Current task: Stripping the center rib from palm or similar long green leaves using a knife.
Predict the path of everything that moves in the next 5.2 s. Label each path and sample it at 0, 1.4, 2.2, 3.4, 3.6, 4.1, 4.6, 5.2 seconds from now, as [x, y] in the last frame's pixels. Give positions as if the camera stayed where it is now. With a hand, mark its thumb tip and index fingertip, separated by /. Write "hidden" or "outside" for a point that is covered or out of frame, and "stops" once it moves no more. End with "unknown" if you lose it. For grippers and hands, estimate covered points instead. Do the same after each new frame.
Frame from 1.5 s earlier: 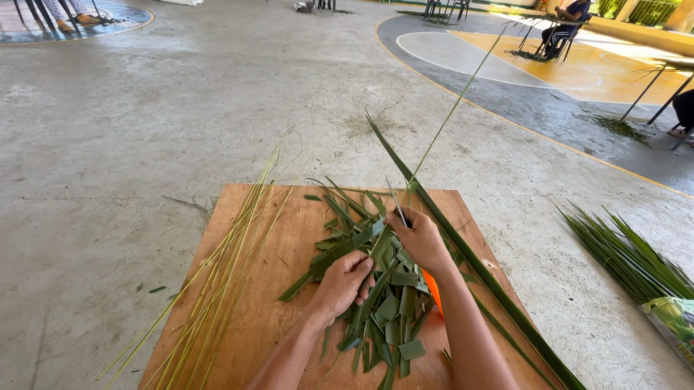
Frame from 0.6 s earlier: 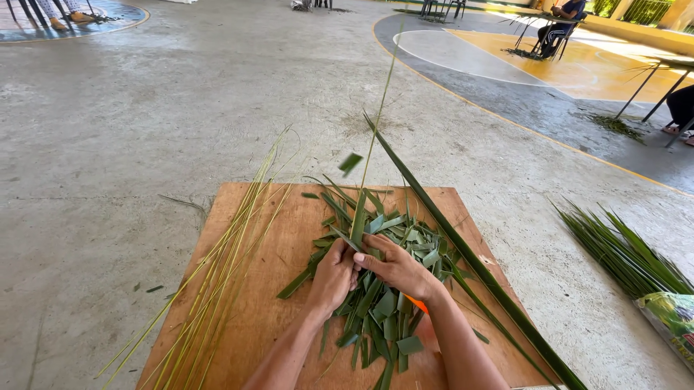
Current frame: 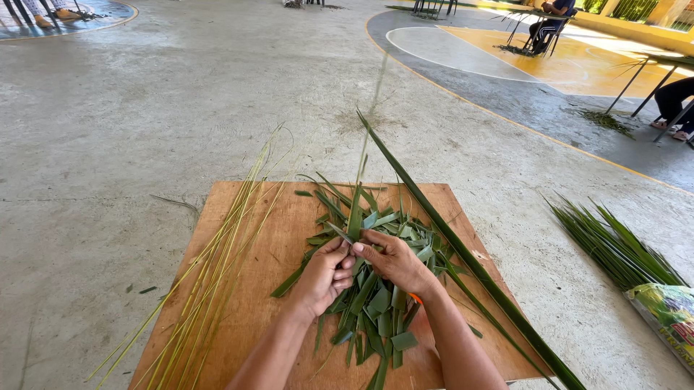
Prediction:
orange-handled knife: [410, 294] [469, 294] [418, 295] [420, 260] [409, 277] [402, 301] [413, 306] [401, 312]
thin palm leaf rib: [361, 173] [398, 174] [391, 176] [373, 226] [368, 174] [322, 177] [217, 175] [223, 213]
left hand: [345, 243]/[354, 247] [353, 252]/[353, 263] [356, 251]/[363, 252] [349, 247]/[350, 256] [345, 239]/[352, 247] [350, 242]/[347, 235] [323, 223]/[324, 220] [340, 232]/[341, 226]
right hand: [355, 248]/[353, 245] [392, 220]/[393, 193] [366, 237]/[374, 213] [407, 202]/[402, 219] [376, 226]/[376, 229] [353, 265]/[356, 256] [374, 230]/[388, 217] [356, 237]/[358, 257]

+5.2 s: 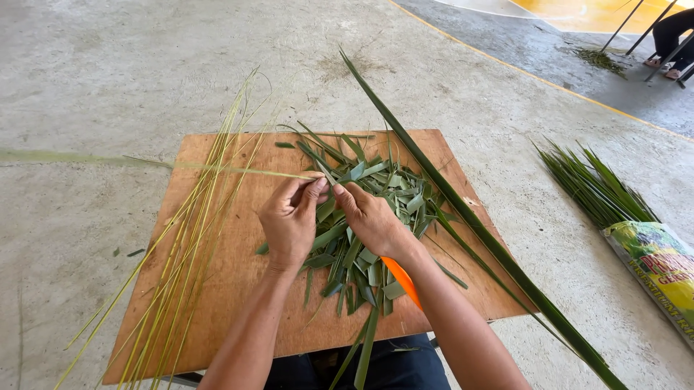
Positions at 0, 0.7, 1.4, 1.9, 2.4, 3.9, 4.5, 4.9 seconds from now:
orange-handled knife: [387, 261] [405, 243] [440, 221] [488, 230] [490, 259] [492, 247] [490, 250] [478, 241]
thin palm leaf rib: [184, 165] [189, 121] [206, 222] hidden hidden hidden hidden hidden
long green palm leaf: [466, 213] [466, 213] [466, 213] [466, 213] [473, 208] [443, 190] [435, 189] [369, 190]
long green palm leaf: [476, 223] [476, 223] [476, 223] [476, 223] [481, 215] [456, 196] [459, 211] [462, 230]
left hand: [319, 181]/[320, 174] [286, 169]/[294, 172] [202, 303]/[188, 304] [207, 304]/[186, 310] [312, 301]/[303, 303] [446, 220]/[436, 224] [442, 209]/[446, 218] [357, 158]/[360, 163]
right hand: [338, 186]/[342, 208] [379, 178]/[372, 210] [450, 148]/[408, 163] [479, 167]/[485, 163] [481, 207]/[492, 207] [456, 212]/[468, 214] [462, 206]/[467, 219] [460, 199]/[473, 203]

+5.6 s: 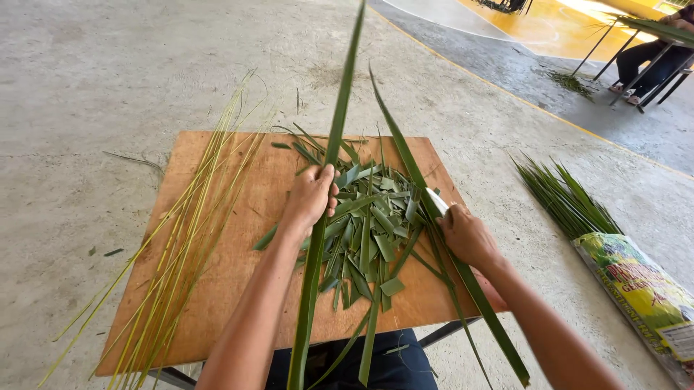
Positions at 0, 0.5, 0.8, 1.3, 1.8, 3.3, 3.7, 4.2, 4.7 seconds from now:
orange-handled knife: [439, 206] [387, 213] [394, 162] [379, 232] [375, 233] [382, 228] [377, 240] stops
long green palm leaf: [327, 184] [346, 185] [363, 151] [333, 164] [335, 149] [345, 148] [344, 156] [340, 159] [335, 163]
left hand: [330, 167]/[338, 178] [344, 184]/[349, 198] [344, 206]/[351, 218] [324, 193]/[334, 201] [327, 186]/[334, 198] [326, 191]/[333, 211] [322, 184]/[332, 196] [329, 188]/[333, 204] [319, 182]/[325, 193]
right hand: [439, 216]/[451, 225] [345, 171]/[355, 184] [375, 108]/[380, 112] [365, 162]/[345, 194] [347, 176]/[343, 184] [362, 167]/[363, 194] [350, 183]/[336, 174] [347, 180]/[342, 208] [347, 185]/[332, 195]

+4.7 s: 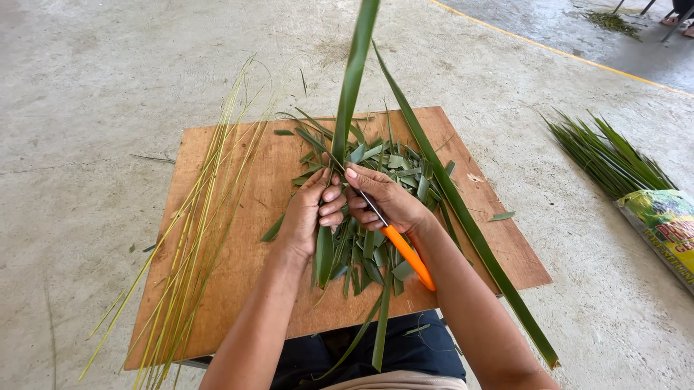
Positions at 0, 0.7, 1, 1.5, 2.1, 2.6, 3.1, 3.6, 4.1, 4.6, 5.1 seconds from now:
orange-handled knife: [387, 227] [400, 216] [387, 230] [390, 229] [389, 226] [381, 235] [395, 221] [384, 232] stops
long green palm leaf: [338, 149] [354, 151] [337, 158] [336, 159] [340, 168] [328, 172] [340, 182] [328, 176] [325, 176] [334, 195] [330, 185]
left hand: [325, 171]/[332, 182] [343, 181]/[340, 206] [330, 177]/[339, 190] [330, 175]/[336, 193] [333, 174]/[338, 184] [316, 178]/[321, 189] [336, 191]/[342, 203] [327, 177]/[333, 190] [323, 182]/[328, 193] [330, 184]/[339, 195] [323, 183]/[331, 197]
right hand: [353, 171]/[339, 183] [372, 155]/[360, 155] [350, 177]/[333, 166] [355, 171]/[354, 190] [357, 168]/[342, 163] [339, 184]/[332, 187] [366, 155]/[376, 187] [348, 177]/[329, 169] [344, 181]/[343, 192] [352, 177]/[338, 179] [344, 182]/[334, 194]

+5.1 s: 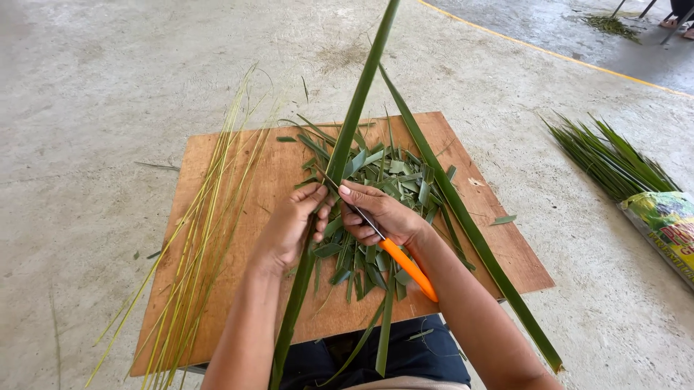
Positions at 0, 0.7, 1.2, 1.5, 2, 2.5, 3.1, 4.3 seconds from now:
orange-handled knife: [384, 241] [385, 236] [385, 239] [398, 225] [389, 237] [386, 236] [397, 225] [397, 225]
left hand: [323, 188]/[331, 202] [331, 187]/[337, 204] [325, 187]/[331, 202] [328, 196]/[330, 218] [328, 185]/[331, 195] [332, 182]/[339, 196] [330, 189]/[339, 204] [338, 191]/[346, 206]
right hand: [344, 187]/[334, 199] [350, 181]/[342, 188] [347, 184]/[339, 191] [375, 160]/[373, 185] [356, 180]/[338, 172] [352, 180]/[341, 184] [369, 169]/[364, 183] [369, 165]/[364, 173]

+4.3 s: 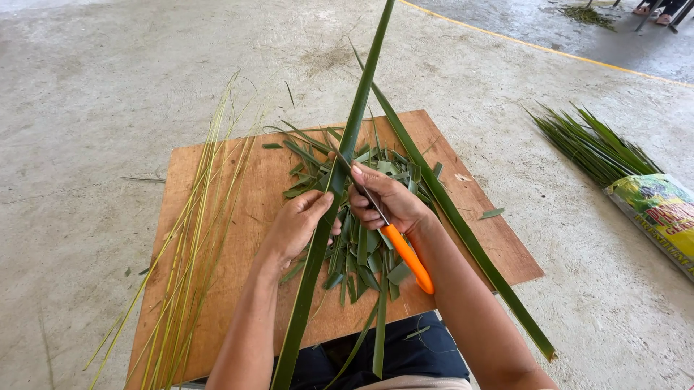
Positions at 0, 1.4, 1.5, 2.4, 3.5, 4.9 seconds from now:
long green palm leaf: [333, 195] [328, 189] [326, 188] [326, 191] [318, 199] [329, 220]
left hand: [328, 194]/[337, 209] [328, 181]/[334, 196] [320, 182]/[328, 195] [324, 181]/[331, 191] [318, 175]/[328, 184] [337, 189]/[341, 203]
right hand: [357, 167]/[353, 175] [353, 181]/[339, 181] [349, 181]/[338, 189] [352, 180]/[333, 176] [354, 179]/[334, 168] [364, 164]/[374, 199]

